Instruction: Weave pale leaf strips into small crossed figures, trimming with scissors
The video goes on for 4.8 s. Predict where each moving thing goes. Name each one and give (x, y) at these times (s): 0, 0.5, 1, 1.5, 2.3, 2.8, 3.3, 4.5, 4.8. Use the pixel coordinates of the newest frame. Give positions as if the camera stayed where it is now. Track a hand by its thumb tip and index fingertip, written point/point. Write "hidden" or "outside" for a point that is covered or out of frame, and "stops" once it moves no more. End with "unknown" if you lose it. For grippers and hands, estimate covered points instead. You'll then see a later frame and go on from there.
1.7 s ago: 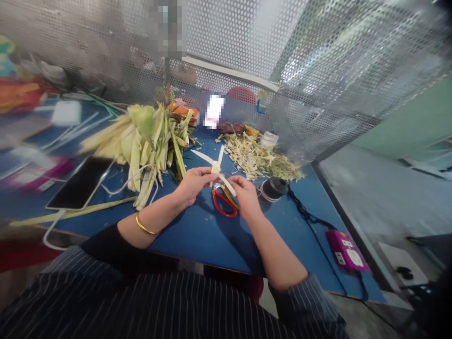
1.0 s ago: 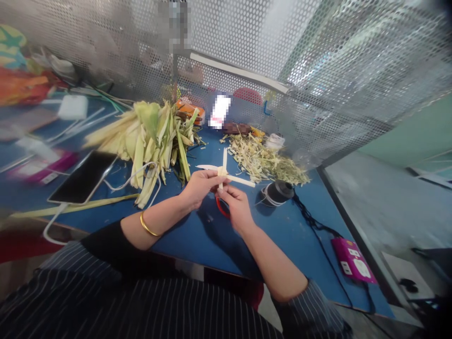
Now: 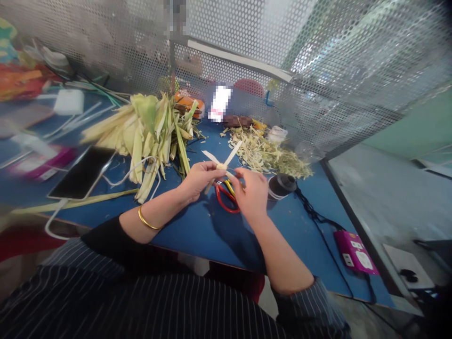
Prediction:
pale woven leaf-strip cross: (222, 169) (220, 167) (228, 183) (230, 190) (228, 179) (229, 186) (225, 171) (221, 168) (223, 172)
left hand: (227, 170)/(225, 172) (226, 170)/(224, 172) (236, 184)/(231, 191) (236, 192)/(233, 204) (233, 174)/(235, 186) (234, 186)/(234, 192) (229, 170)/(232, 174) (226, 168)/(225, 168) (230, 176)/(229, 176)
right hand: (232, 178)/(233, 175) (230, 179)/(229, 188) (238, 174)/(236, 177) (229, 181)/(229, 187) (256, 166)/(254, 165) (235, 175)/(233, 180) (241, 172)/(237, 174) (230, 181)/(229, 182) (227, 180)/(225, 186)

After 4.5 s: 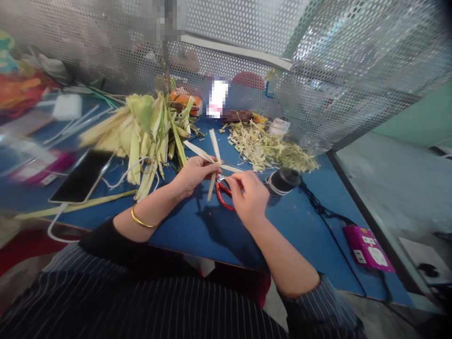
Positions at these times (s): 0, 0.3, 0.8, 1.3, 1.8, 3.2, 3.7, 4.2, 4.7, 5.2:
pale woven leaf-strip cross: (219, 165) (221, 170) (221, 171) (227, 184) (228, 189) (238, 175) (237, 175) (241, 172) (242, 172) (233, 178)
left hand: (224, 165)/(224, 165) (228, 173)/(228, 173) (226, 173)/(225, 176) (232, 186)/(227, 196) (228, 195)/(222, 202) unknown
right hand: (228, 178)/(228, 180) (226, 178)/(225, 184) (224, 183)/(224, 192) (230, 177)/(227, 181) (229, 178)/(232, 186) (235, 173)/(236, 172) (234, 173)/(235, 173) (239, 170)/(240, 170) (241, 169)/(241, 168) (236, 171)/(236, 174)

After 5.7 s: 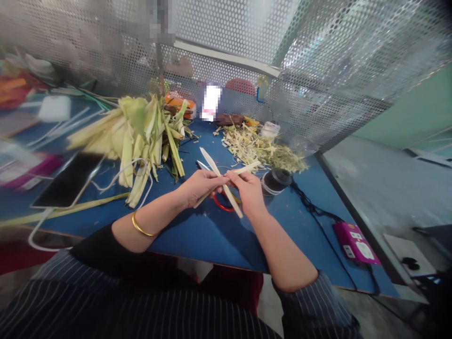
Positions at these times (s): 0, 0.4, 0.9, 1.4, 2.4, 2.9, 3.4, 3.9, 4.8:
pale woven leaf-strip cross: (224, 179) (224, 180) (216, 170) (214, 165) (224, 182) (216, 171) (211, 166) (218, 171) (226, 174)
left hand: (230, 179)/(226, 187) (229, 182)/(227, 189) (222, 168)/(220, 174) (215, 157)/(221, 165) (227, 183)/(224, 195) (222, 168)/(224, 172) (213, 161)/(219, 162) (223, 170)/(228, 173) (228, 180)/(232, 175)
right hand: (228, 172)/(227, 175) (232, 169)/(228, 174) (221, 180)/(226, 193) (236, 168)/(231, 177) (232, 175)/(230, 178) (220, 186)/(216, 182) (219, 184)/(216, 182) (223, 181)/(219, 181) (232, 172)/(235, 180)

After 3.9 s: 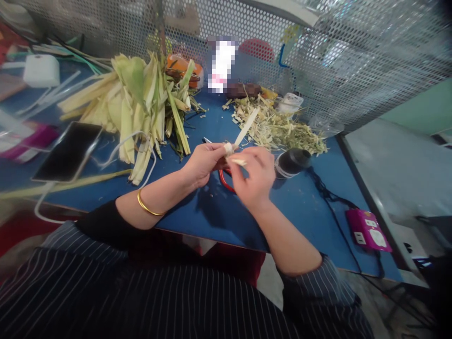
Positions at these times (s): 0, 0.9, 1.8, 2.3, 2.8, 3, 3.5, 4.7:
pale woven leaf-strip cross: (229, 149) (237, 152) (235, 155) (236, 156) (236, 154) (231, 150) (230, 148) (231, 154)
left hand: (235, 147)/(239, 151) (239, 158)/(244, 154) (235, 159)/(237, 167) (243, 161)/(244, 161) (240, 157)/(237, 153) (236, 153)/(230, 147) (232, 151)/(228, 145) (232, 157)/(229, 154)
right hand: (234, 160)/(230, 160) (244, 150)/(248, 159) (242, 156)/(238, 155) (244, 153)/(246, 161) (241, 151)/(242, 162) (240, 151)/(243, 158) (243, 156)/(237, 152) (248, 147)/(241, 153)

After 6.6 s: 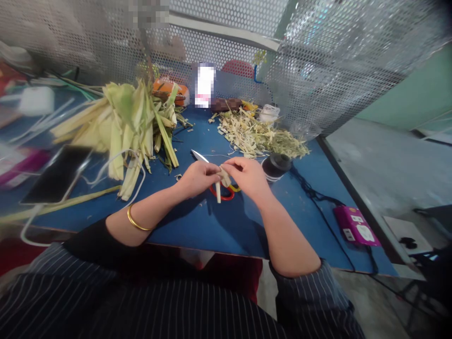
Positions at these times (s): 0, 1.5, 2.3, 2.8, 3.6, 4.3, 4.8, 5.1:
pale woven leaf-strip cross: (222, 175) (222, 169) (216, 164) (213, 155) (211, 156) (218, 169) (221, 176) (224, 182)
right hand: (223, 166)/(223, 168) (232, 152)/(233, 163) (243, 151)/(242, 152) (212, 171)/(215, 180) (219, 164)/(220, 175) (226, 158)/(228, 164) (222, 162)/(222, 167) (223, 162)/(224, 169)

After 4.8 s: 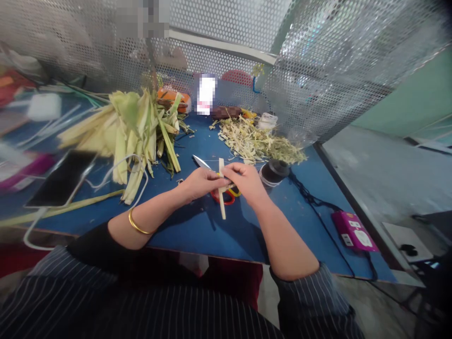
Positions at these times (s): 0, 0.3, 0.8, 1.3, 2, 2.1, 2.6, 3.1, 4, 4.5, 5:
pale woven leaf-strip cross: (222, 181) (225, 187) (220, 175) (221, 179) (224, 185) (224, 184) (223, 182) (214, 158) (211, 160) (213, 165) (216, 172)
left hand: (229, 183)/(226, 192) (231, 190)/(227, 199) (226, 169)/(225, 183) (229, 181)/(225, 188) (231, 188)/(227, 197) (231, 183)/(229, 193) (229, 182)/(224, 191) (218, 160)/(221, 158) (217, 160)/(219, 159) (219, 166)/(217, 169) (222, 166)/(219, 176)
right hand: (223, 168)/(223, 173) (224, 168)/(225, 174) (229, 161)/(227, 168) (230, 162)/(230, 164) (224, 168)/(227, 174) (229, 162)/(230, 165) (228, 163)/(228, 170) (227, 164)/(226, 168) (221, 172)/(222, 175) (217, 176)/(219, 186) (229, 162)/(229, 170)

